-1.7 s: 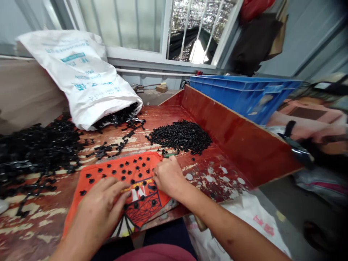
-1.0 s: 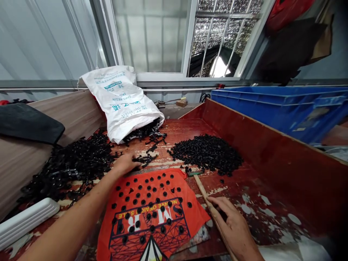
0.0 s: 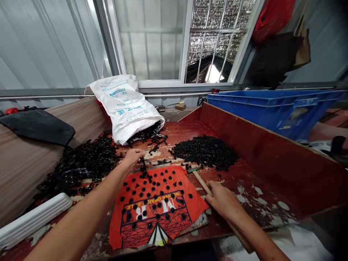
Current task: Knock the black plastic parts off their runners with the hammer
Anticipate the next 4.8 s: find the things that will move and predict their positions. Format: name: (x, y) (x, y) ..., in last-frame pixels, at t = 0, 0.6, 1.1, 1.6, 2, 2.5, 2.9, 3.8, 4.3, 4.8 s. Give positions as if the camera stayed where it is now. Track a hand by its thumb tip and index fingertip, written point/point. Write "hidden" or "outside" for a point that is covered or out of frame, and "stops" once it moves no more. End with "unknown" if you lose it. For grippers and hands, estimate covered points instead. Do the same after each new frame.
green-headed hammer with wooden handle: (206, 187) (201, 179) (196, 195) (143, 212) (154, 212) (156, 211) (153, 212) (127, 227) (125, 217) (122, 219)
bunch of black plastic runners: (144, 165) (94, 213) (108, 227) (111, 233) (118, 230) (117, 224) (122, 227) (120, 231) (121, 226) (118, 230)
left hand: (146, 148)/(145, 146) (101, 207)/(102, 211) (120, 227)/(115, 242) (126, 224)/(123, 238) (128, 224)/(119, 244) (127, 220)/(121, 238) (131, 222)/(121, 243) (131, 223)/(125, 242) stops
right hand: (211, 194)/(208, 190) (212, 187)/(211, 186) (219, 205)/(215, 200) (187, 242)/(173, 225) (185, 239)/(171, 225) (183, 238)/(169, 228) (182, 241)/(168, 229) (164, 245)/(162, 248) (156, 232)/(144, 207) (154, 234)/(141, 212)

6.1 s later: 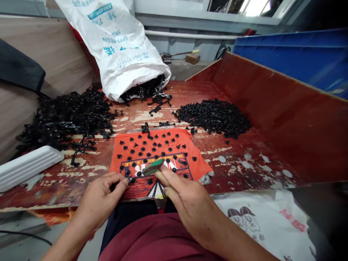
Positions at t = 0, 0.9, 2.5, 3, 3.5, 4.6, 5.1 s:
green-headed hammer with wooden handle: (161, 177) (142, 176) (159, 185) (140, 239) (166, 246) outside (143, 247)
bunch of black plastic runners: (119, 185) (119, 183) (127, 196) (116, 206) (123, 219) (125, 218) (122, 215)
left hand: (129, 180)/(124, 192) (129, 179)/(126, 193) (95, 201)/(94, 184) (112, 193)/(124, 195) (135, 213)/(120, 235) (128, 218)/(134, 215) (118, 192)/(127, 197)
right hand: (168, 186)/(157, 163) (156, 191)/(138, 168) (143, 202)/(143, 198) (136, 237)/(141, 245) (139, 232)/(130, 219) (137, 247)/(138, 249) (129, 246)/(131, 233)

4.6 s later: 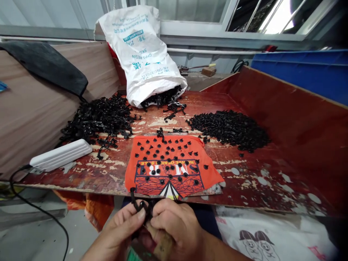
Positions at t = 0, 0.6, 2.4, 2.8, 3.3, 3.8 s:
green-headed hammer with wooden handle: (158, 248) (155, 238) hidden (202, 164) (209, 165) (190, 179)
bunch of black plastic runners: (142, 207) (138, 206) (127, 163) (127, 163) stops
left hand: (146, 206)/(149, 207) (138, 184)/(143, 191) (136, 162)/(130, 171) (136, 163)/(130, 172) (136, 161)/(132, 171) (136, 164)/(130, 172)
right hand: (152, 233)/(153, 234) (143, 233)/(144, 224) unknown

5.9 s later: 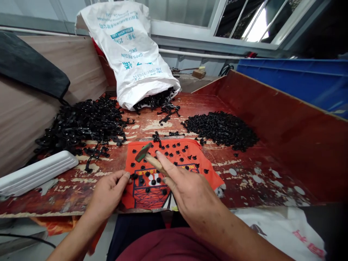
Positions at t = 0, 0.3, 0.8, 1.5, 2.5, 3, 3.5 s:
green-headed hammer with wooden handle: (154, 162) (166, 169) (166, 171) (163, 172) (155, 172) (149, 163) (143, 172)
right hand: (169, 180)/(158, 153) (176, 182)/(164, 158) (178, 185)/(167, 162) (174, 186)/(162, 164) (169, 187)/(155, 165) (165, 186)/(147, 161) (167, 191)/(145, 165)

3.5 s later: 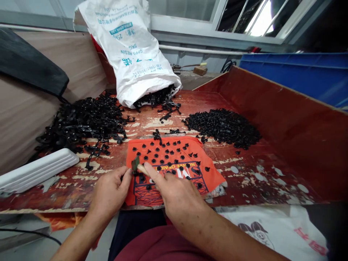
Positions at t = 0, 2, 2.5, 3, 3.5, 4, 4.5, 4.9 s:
green-headed hammer with wooden handle: (143, 170) (181, 190) (175, 181) (169, 171) (164, 162) (151, 156) (142, 155) (142, 159)
bunch of black plastic runners: (124, 176) (122, 162) (125, 162) (124, 161) (122, 164) stops
left hand: (131, 171)/(131, 182) (126, 159)/(124, 169) (131, 158)/(127, 169) (131, 159)/(129, 168) (127, 159)/(123, 170) (127, 159)/(123, 170) (127, 159)/(128, 169) (128, 160)/(128, 170)
right hand: (168, 188)/(145, 162) (188, 203)/(179, 199) unknown

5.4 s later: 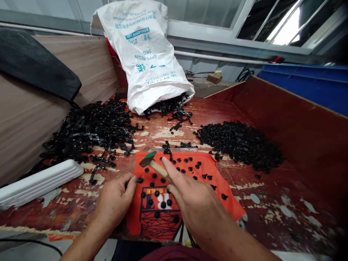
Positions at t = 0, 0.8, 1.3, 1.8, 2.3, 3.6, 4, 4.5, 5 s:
green-headed hammer with wooden handle: (158, 168) (170, 163) (162, 180) (165, 221) (157, 221) (187, 212) (173, 231) (202, 224) (195, 223)
bunch of black plastic runners: (130, 183) (130, 184) (124, 205) (129, 222) (127, 223) (153, 229) (147, 246) (111, 256) (124, 203)
left hand: (136, 178)/(134, 190) (137, 179)/(138, 188) (137, 198)/(134, 213) (138, 214)/(136, 228) (134, 214)/(135, 225) (113, 240)/(111, 231) (148, 231)/(151, 208) (120, 231)/(126, 247) (140, 197)/(132, 207)
right hand: (170, 190)/(159, 165) (170, 180)/(166, 177) (162, 204)/(158, 201) (187, 244)/(164, 212) (183, 243)/(159, 213) (170, 249)/(178, 240) outside/(166, 258) (204, 241)/(191, 227) (199, 245)/(187, 229)

